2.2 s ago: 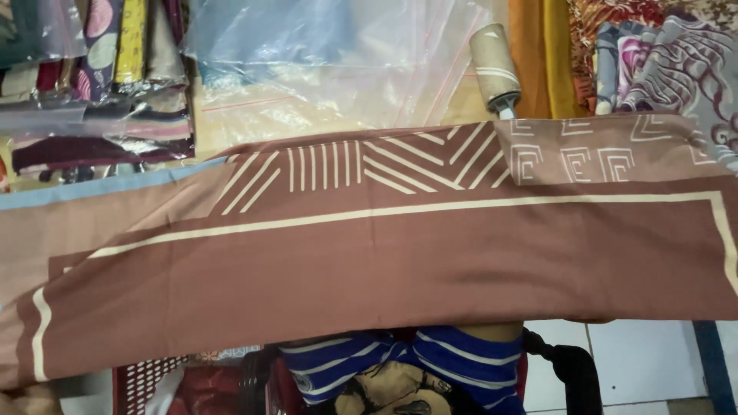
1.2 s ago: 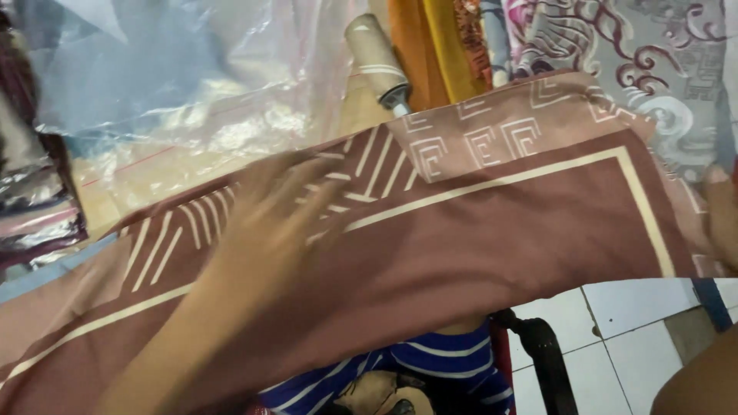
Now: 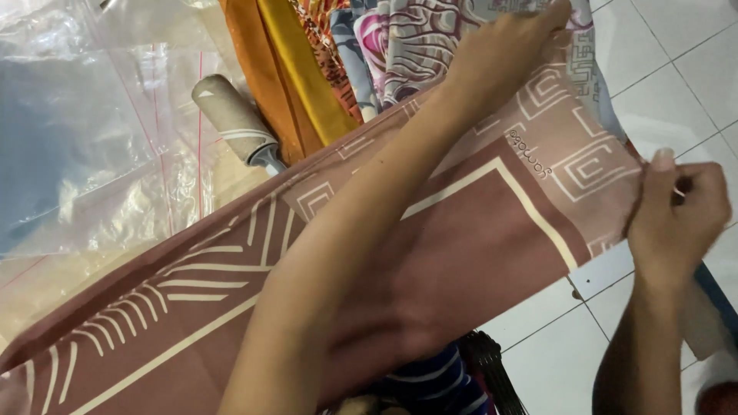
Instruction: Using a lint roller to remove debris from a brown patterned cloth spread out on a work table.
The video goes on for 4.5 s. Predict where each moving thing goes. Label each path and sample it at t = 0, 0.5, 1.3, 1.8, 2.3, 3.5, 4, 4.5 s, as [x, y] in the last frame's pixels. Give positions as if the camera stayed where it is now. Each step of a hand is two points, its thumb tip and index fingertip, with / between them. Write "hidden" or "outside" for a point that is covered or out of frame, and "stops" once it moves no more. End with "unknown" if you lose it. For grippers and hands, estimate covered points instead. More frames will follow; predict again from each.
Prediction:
brown patterned cloth: [268, 325] [269, 324] [235, 362] [227, 367] [227, 349] [303, 287] [273, 312] [232, 346]
left hand: [564, 36]/[558, 23] [516, 36]/[527, 36] [222, 307]/[208, 298] outside outside outside unknown
right hand: [666, 154]/[663, 182] [632, 177]/[633, 210] [350, 221]/[342, 204] [321, 241]/[323, 235] [347, 179]/[354, 174] unknown

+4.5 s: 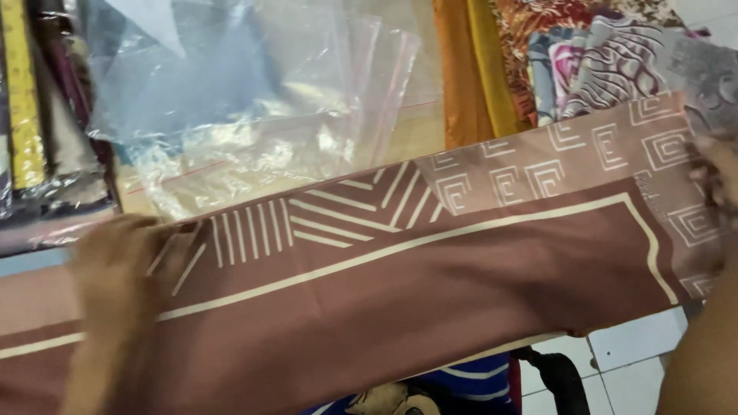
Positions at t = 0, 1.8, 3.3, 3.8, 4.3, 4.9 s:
brown patterned cloth: [314, 294] [299, 271] [363, 270] [372, 266] [371, 261] [328, 284]
left hand: [181, 239]/[169, 229] [38, 281]/outside outside outside outside outside
right hand: [696, 134]/[686, 165] [540, 168]/[544, 166] [566, 172]/[565, 181] unknown

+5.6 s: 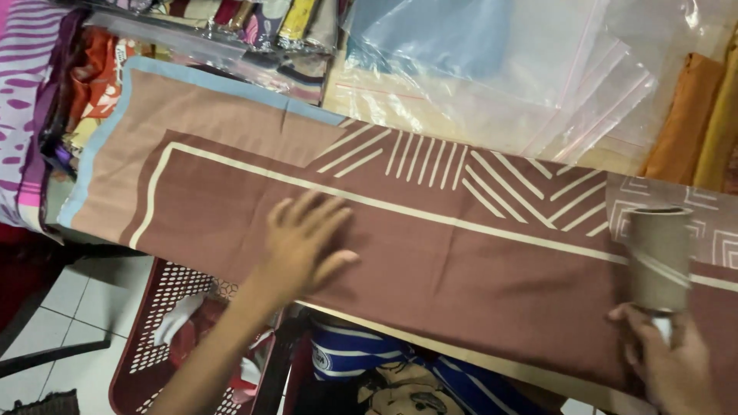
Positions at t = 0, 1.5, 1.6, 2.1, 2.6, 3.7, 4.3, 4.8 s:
lint roller: [660, 265] [646, 261] [648, 262] [646, 261] [645, 259] outside outside outside
left hand: [357, 256]/[349, 209] [376, 237]/[376, 231] [382, 238]/[376, 232] [372, 231]/[374, 227] [370, 233]/[376, 228] [591, 317]/[618, 282] outside outside
right hand: [628, 311]/[622, 309] [616, 301]/[611, 313] [615, 301]/[608, 314] [614, 300]/[607, 316] [614, 301]/[607, 314] [719, 336]/[713, 337] outside outside

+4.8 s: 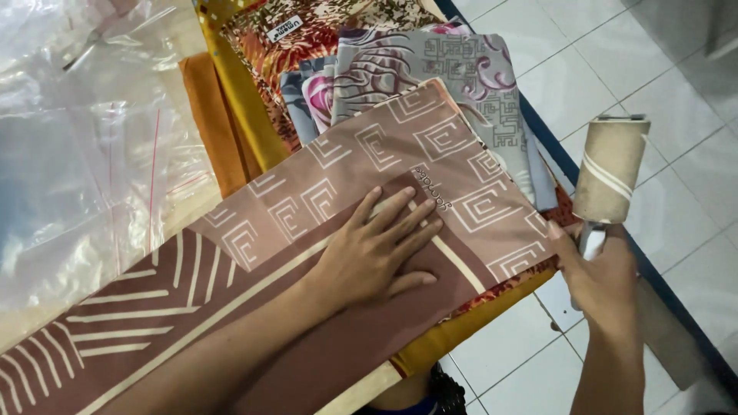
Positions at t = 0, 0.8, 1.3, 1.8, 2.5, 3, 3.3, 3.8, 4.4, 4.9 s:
lint roller: [609, 175] [454, 137] [455, 129] [435, 130] [456, 97] [455, 102] [472, 92] [453, 155] [442, 228] [460, 265]
left hand: [437, 280]/[440, 224] [431, 289]/[436, 231] [410, 226]/[412, 192] [388, 205]/[370, 150] [386, 205]/[370, 150] [384, 204]/[368, 151] [385, 204]/[369, 149] [366, 186]/[372, 146] [364, 185]/[370, 146] [374, 190]/[371, 149]
right hand: [552, 227]/[570, 232] [481, 182]/[491, 169] [492, 178]/[491, 192] [494, 141]/[500, 185] [516, 113]/[506, 169] [511, 122]/[514, 159] [528, 113]/[509, 165] [514, 160]/[527, 200] [504, 212]/[526, 243] [513, 246]/[535, 280]

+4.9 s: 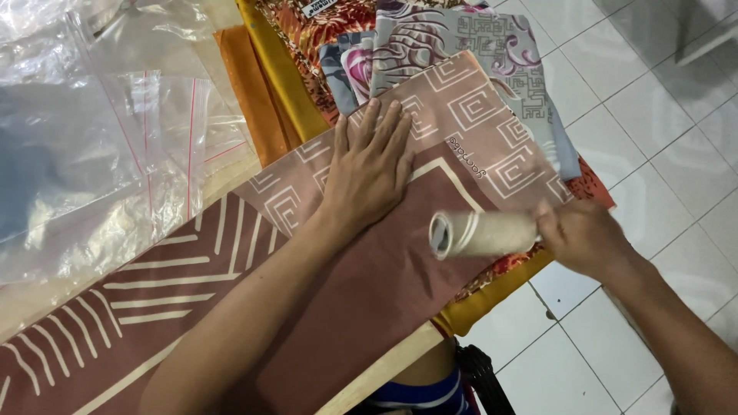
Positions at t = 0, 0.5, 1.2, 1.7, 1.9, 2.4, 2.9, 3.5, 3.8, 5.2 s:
lint roller: [487, 234] [479, 276] [460, 312] [565, 189] [544, 190] [521, 188] [520, 203] [547, 192] [527, 201] [482, 230]
left hand: [413, 154]/[410, 115] [424, 171]/[439, 135] [424, 170]/[439, 133] [479, 274]/[478, 255] [484, 301]/[488, 263] [477, 302]/[496, 266] [475, 291]/[498, 267] [475, 297]/[499, 275] [475, 296]/[499, 273] [442, 192]/[457, 168]
right hand: [540, 210]/[560, 244] [533, 247]/[558, 269] [504, 278]/[538, 303] [586, 267]/[592, 270] [566, 261]/[575, 278] [551, 255]/[556, 242] [561, 260]/[570, 276] [588, 244]/[581, 272] [565, 248]/[563, 265] [556, 243]/[560, 286]

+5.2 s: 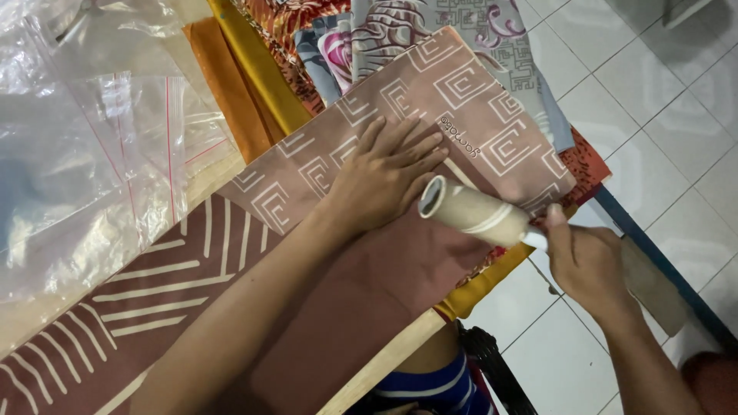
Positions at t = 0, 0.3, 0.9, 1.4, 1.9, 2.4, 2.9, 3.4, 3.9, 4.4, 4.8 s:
lint roller: [477, 213] [464, 260] [469, 268] [550, 166] [524, 152] [527, 168] [517, 177] [508, 185] [495, 183] [475, 166] [514, 123]
left hand: [433, 177]/[447, 151] [435, 176]/[447, 151] [433, 177]/[447, 151] [471, 245]/[488, 221] [469, 261]/[486, 233] [480, 301]/[481, 247] [478, 287]/[495, 249] [475, 292]/[495, 254] [477, 284]/[494, 257] stops
right hand: [553, 220]/[560, 263] [533, 235]/[573, 259] [532, 238]/[580, 267] [607, 200]/[609, 253] [570, 193]/[581, 218] [579, 206]/[578, 239] [572, 214]/[575, 249] [563, 218]/[571, 255] [553, 216]/[573, 264] [531, 204]/[544, 233] [566, 170]/[568, 222]

